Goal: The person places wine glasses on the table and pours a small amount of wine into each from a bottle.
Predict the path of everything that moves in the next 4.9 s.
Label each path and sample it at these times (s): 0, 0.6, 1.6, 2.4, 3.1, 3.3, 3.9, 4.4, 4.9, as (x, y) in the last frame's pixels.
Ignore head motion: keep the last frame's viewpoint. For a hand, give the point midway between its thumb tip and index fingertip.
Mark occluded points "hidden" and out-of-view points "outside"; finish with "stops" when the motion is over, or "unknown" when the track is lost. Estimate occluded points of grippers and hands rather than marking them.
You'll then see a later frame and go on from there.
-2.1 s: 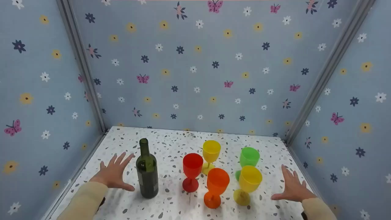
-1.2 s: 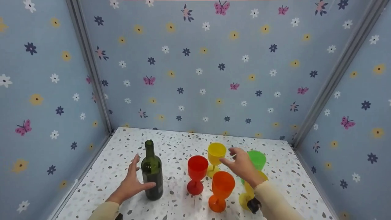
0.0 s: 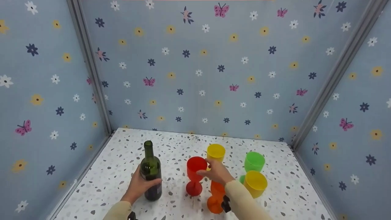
dark green wine bottle: (152, 174) (153, 173) (150, 169) (151, 171) (150, 169) (150, 168) (152, 166) stops

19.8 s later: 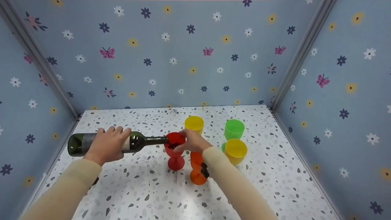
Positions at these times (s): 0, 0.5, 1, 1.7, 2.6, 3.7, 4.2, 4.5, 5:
dark green wine bottle: (114, 143) (114, 145) (116, 149) (123, 152) (140, 157) (143, 161) (141, 159) stops
left hand: (122, 139) (122, 140) (123, 143) (128, 146) (146, 151) (151, 157) stops
right hand: (173, 138) (173, 138) (173, 139) (189, 137) (197, 151) stops

